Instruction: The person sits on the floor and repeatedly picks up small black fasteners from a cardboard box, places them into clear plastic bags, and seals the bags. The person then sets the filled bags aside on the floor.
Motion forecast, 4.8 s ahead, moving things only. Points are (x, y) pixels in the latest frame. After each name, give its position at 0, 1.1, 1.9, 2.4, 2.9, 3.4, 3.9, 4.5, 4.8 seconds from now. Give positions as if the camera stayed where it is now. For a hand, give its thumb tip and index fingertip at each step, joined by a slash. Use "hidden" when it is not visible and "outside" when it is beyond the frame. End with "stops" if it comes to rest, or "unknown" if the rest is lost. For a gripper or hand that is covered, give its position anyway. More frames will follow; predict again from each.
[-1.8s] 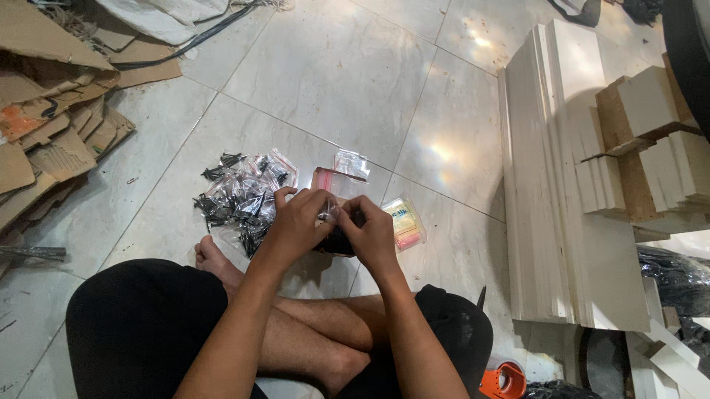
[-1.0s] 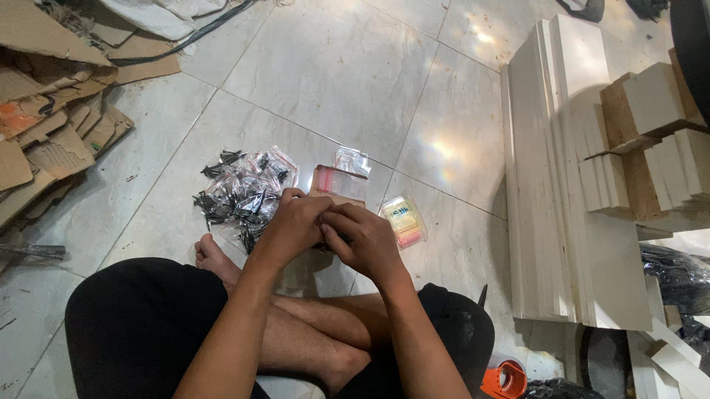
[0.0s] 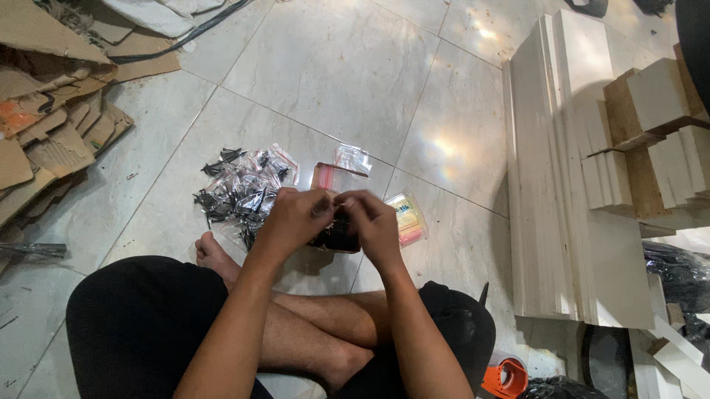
black screw: (338, 206) (358, 205) (343, 206) hidden hidden hidden hidden hidden hidden
right hand: (347, 201)/(337, 197) (364, 198)/(366, 194) (347, 201)/(353, 191) (361, 192)/(360, 185) (331, 232)/(330, 232) (358, 194)/(356, 189) (333, 221)/(325, 213) (333, 224)/(330, 222) (330, 221)/(329, 227)

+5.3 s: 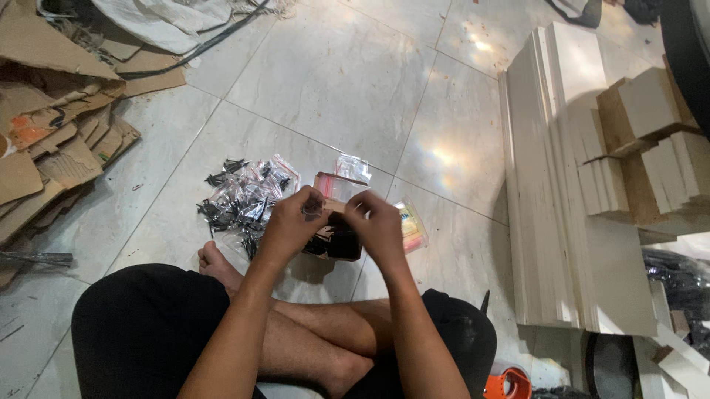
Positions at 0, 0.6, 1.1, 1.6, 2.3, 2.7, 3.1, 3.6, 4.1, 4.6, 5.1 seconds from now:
small clear zip bag: (312, 209) (311, 210) (311, 212) (313, 212) (326, 217) (331, 220) (339, 222) (330, 210) (313, 207) (308, 205) (326, 216)
black screw: hidden hidden hidden hidden hidden hidden hidden hidden hidden (334, 218) (353, 202)
left hand: (330, 216)/(324, 206) (332, 213)/(327, 202) (333, 217)/(325, 208) (328, 218)/(319, 204) (340, 226)/(342, 206) (336, 228)/(341, 202) (332, 231)/(346, 205) (335, 225)/(339, 195) (328, 212)/(322, 182) (322, 204)/(314, 180) (337, 223)/(336, 191)
right hand: (342, 209)/(348, 206) (353, 199)/(349, 194) (318, 236)/(317, 231) (323, 230)/(327, 232) (337, 211)/(337, 195) (334, 221)/(337, 218) (336, 229)/(342, 230) (345, 209)/(337, 201) (323, 236)/(321, 233) (332, 226)/(333, 219) (356, 204)/(353, 197)

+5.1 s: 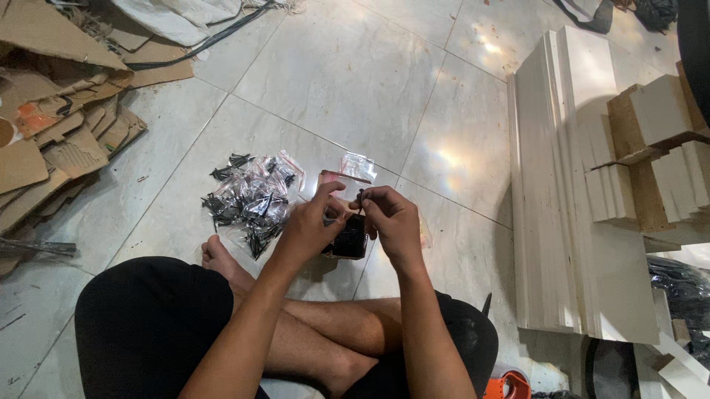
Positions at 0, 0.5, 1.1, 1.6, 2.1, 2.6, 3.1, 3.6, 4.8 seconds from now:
small clear zip bag: (333, 214) (337, 216) (340, 216) (314, 202) (318, 205) (322, 209) (333, 211) (334, 210) (349, 215)
black screw: (361, 201) (346, 213) (349, 208) hidden hidden hidden hidden hidden hidden
black screw: hidden hidden hidden hidden hidden hidden (357, 203) (343, 207) hidden
left hand: (343, 220)/(344, 189) (344, 224)/(348, 191) (349, 220)/(350, 188) (336, 202)/(324, 174) (340, 206)/(330, 176) (339, 212)/(334, 180) (348, 216)/(346, 187) (348, 217)/(340, 183) (354, 210)/(362, 207)
right hand: (364, 202)/(360, 195) (351, 207)/(349, 202) (356, 204)/(355, 196) (343, 217)/(341, 214) (329, 230)/(329, 231) (317, 237)/(325, 233) (363, 195)/(367, 181) (342, 211)/(345, 202) (368, 196)/(372, 183)

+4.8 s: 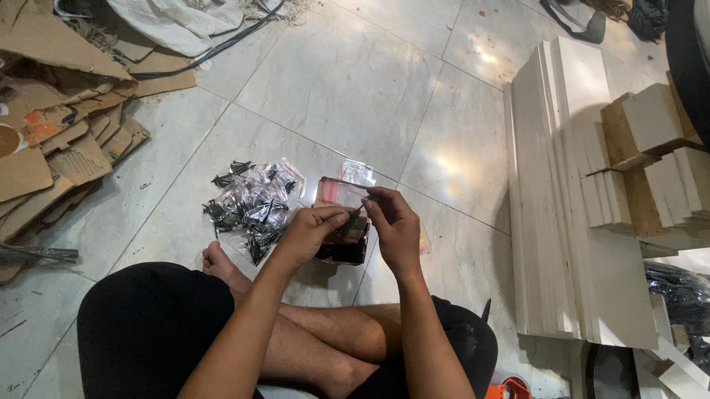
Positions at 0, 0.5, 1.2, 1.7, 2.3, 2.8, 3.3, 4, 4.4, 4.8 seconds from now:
small clear zip bag: (347, 221) (346, 222) (343, 220) (346, 223) (343, 222) (348, 209) (353, 205) (344, 215) stops
left hand: (353, 215)/(360, 212) (340, 204)/(348, 207) (333, 199)/(346, 205) (340, 206)/(352, 211) (339, 204)/(349, 210) (338, 203)/(343, 210) (339, 207)/(348, 195) (337, 202)/(339, 204) (347, 209)/(346, 204) (343, 209)/(342, 206)
right hand: (367, 201)/(370, 189) (361, 206)/(361, 198) (355, 211)/(359, 204) (358, 201)/(361, 198) (348, 207)/(349, 199) (377, 198)/(373, 192) (376, 198)/(375, 191) (355, 206)/(366, 199) (355, 208)/(366, 194) (349, 211)/(357, 190)

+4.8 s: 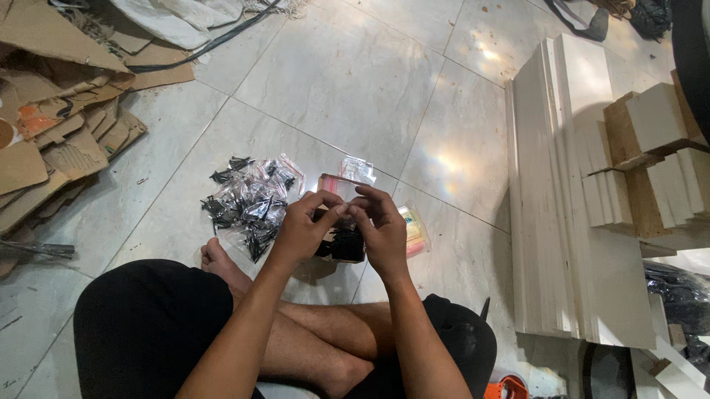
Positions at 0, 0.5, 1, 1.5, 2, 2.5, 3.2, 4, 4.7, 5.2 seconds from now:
small clear zip bag: (343, 216) (341, 212) (341, 214) (292, 217) hidden hidden hidden hidden hidden hidden
small clear zip bag: hidden hidden hidden hidden (337, 195) (351, 218) (338, 214) (350, 217) (341, 221) (331, 218)
left hand: (344, 206)/(343, 203) (333, 198)/(334, 200) (343, 204)/(343, 203) (275, 184)/(275, 192) (317, 200)/(320, 187) (339, 213)/(342, 206) (341, 211)/(333, 211) (343, 220)/(337, 224) (347, 215)/(348, 208) (334, 222)/(334, 212)
right hand: (350, 209)/(358, 188) (354, 206)/(357, 188) (351, 207)/(358, 199) (370, 199)/(373, 191) (347, 208)/(348, 209) (373, 199)/(366, 202) (325, 225)/(339, 217) (361, 212)/(362, 213) (347, 213)/(348, 213) (332, 225)/(328, 221)

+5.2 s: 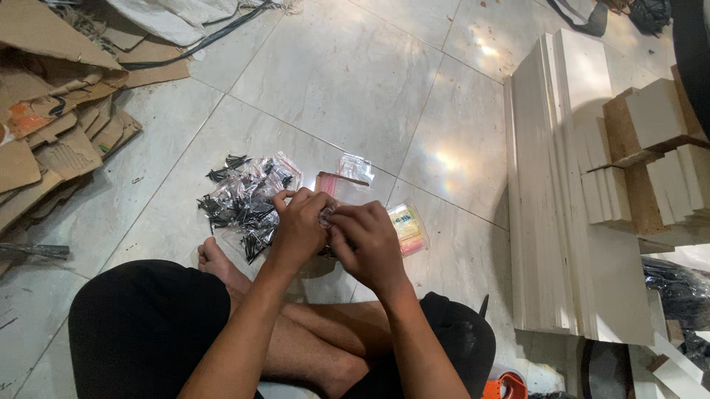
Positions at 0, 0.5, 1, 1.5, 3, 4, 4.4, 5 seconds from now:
small clear zip bag: (328, 217) (331, 217) (341, 215) (340, 204) (313, 203) (315, 203) (318, 205) (324, 210)
black screw: hidden hidden hidden hidden hidden hidden (344, 215) (357, 204)
left hand: (331, 221)/(331, 211) (330, 227)/(334, 207) (340, 221)/(333, 201) (321, 186)/(321, 192) (334, 204)/(317, 195) (333, 203)/(319, 197) (334, 206)/(322, 197) (338, 219)/(331, 206)
right hand: (330, 225)/(326, 221) (331, 227)/(330, 215) (362, 211)/(355, 211) (359, 208)/(359, 194) (318, 244)/(309, 236) (325, 233)/(326, 220) (347, 225)/(346, 214) (365, 204)/(364, 196)

